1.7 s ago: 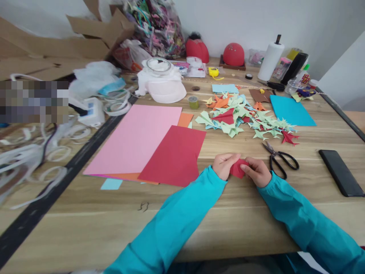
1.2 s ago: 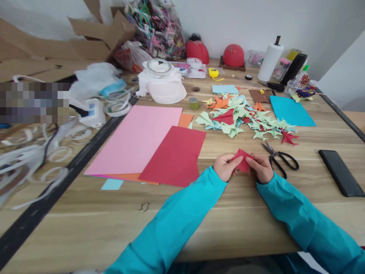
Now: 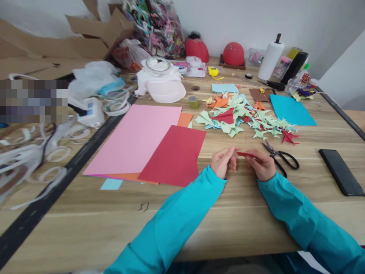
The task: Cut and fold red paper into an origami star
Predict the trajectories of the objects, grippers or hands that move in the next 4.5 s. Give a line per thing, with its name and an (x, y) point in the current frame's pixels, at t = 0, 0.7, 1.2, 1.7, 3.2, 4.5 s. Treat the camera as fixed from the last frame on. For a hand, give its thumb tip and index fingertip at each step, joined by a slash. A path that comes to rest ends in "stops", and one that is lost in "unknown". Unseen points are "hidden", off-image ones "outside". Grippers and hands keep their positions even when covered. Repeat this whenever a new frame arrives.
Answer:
small folded red paper: (245, 155) (239, 148) (241, 150) (242, 151) (245, 153) (243, 155)
left hand: (235, 148)/(240, 150) (240, 153)/(229, 141) (241, 155)/(236, 149) (241, 154)/(236, 152) (247, 162)/(240, 153) (249, 162)/(247, 167)
right hand: (246, 158)/(242, 155) (244, 160)/(241, 153) (245, 159)/(243, 154) (243, 160)/(242, 157) (248, 155)/(252, 154) (249, 155)/(250, 155)

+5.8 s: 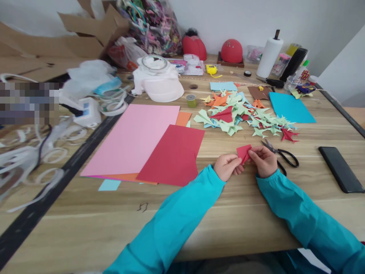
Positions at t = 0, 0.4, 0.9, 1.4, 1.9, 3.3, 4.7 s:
right hand: (248, 152)/(251, 151) (249, 152)/(251, 151) (249, 151)/(251, 151) (250, 150)/(253, 150) (251, 149)/(253, 149) (244, 156)/(247, 163) (243, 159)/(248, 174)

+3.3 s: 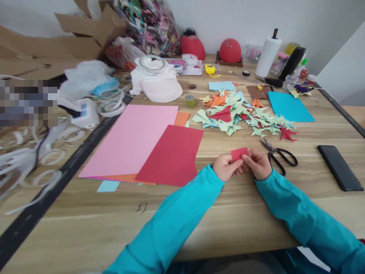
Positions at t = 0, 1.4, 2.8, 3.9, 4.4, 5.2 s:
left hand: (247, 160)/(243, 167) (249, 161)/(244, 166) (247, 158)/(235, 169) (248, 163)/(244, 171) (247, 165)/(238, 173) (244, 156)/(233, 168)
right hand: (243, 156)/(246, 163) (241, 158)/(247, 173) (248, 152)/(253, 172) (243, 157)/(244, 173) (240, 162)/(245, 173) (247, 154)/(249, 174)

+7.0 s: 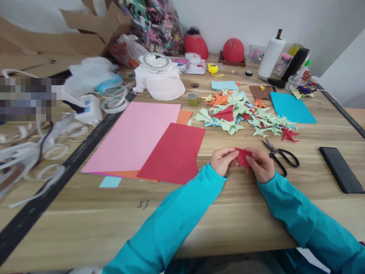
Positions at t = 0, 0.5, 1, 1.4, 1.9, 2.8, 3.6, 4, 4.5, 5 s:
left hand: (241, 152)/(238, 151) (240, 150)/(240, 155) (244, 152)/(241, 155) (245, 154)/(243, 159) (244, 153)/(242, 159) (239, 149)/(240, 160) (245, 154)/(242, 160) stops
right hand: (246, 158)/(243, 150) (245, 161)/(239, 153) (243, 159)/(239, 158) (242, 159)/(239, 158) (241, 161)/(239, 159) (242, 159)/(240, 162) (244, 157)/(241, 160) stops

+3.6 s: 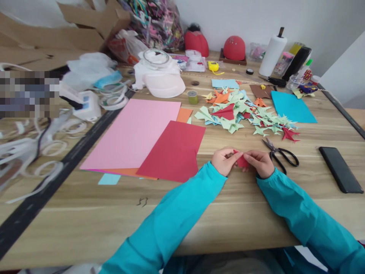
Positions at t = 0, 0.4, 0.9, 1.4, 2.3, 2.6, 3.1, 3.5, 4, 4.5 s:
small folded red paper: (241, 161) (241, 160) (242, 161) (241, 161) (239, 160) (242, 162) (241, 161) (243, 149) (245, 149) (246, 154)
left hand: (245, 152)/(242, 159) (245, 152)/(242, 157) (246, 154)/(242, 157) (246, 154)/(244, 158) (235, 144)/(240, 157) (246, 154)/(241, 159) (242, 152)/(238, 157) (240, 145)/(240, 146) (241, 153)/(243, 151) (243, 153)/(243, 153)
right hand: (244, 156)/(241, 159) (244, 155)/(243, 160) (244, 156)/(244, 160) (243, 157)/(243, 161) (243, 157)/(243, 162) (244, 156)/(244, 163) (244, 156)/(241, 162) (249, 154)/(244, 150) (251, 153)/(246, 151) (247, 155)/(245, 154)

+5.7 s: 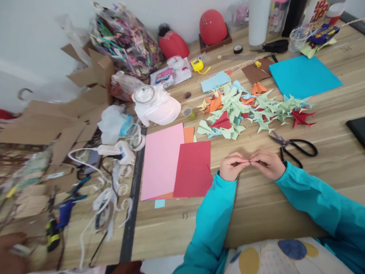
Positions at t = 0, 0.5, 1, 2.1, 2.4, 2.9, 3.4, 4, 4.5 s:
small folded red paper: (250, 162) (250, 162) (251, 162) (258, 160) (259, 158) (260, 160) (260, 159) (258, 157) (257, 160)
left hand: (251, 166)/(249, 163) (248, 161)/(249, 161) (251, 162)/(251, 164) (256, 167)/(257, 166) (256, 165)/(255, 168) (259, 168)/(256, 173) (258, 166)/(252, 174) (255, 163)/(256, 172) (259, 166)/(257, 172)
right hand: (252, 164)/(250, 165) (253, 163)/(251, 165) (251, 164)/(252, 165) (254, 159)/(255, 160) (253, 167)/(253, 160) (252, 164)/(254, 165) (255, 157)/(259, 162) (254, 162)/(256, 161) (253, 159)/(254, 168)

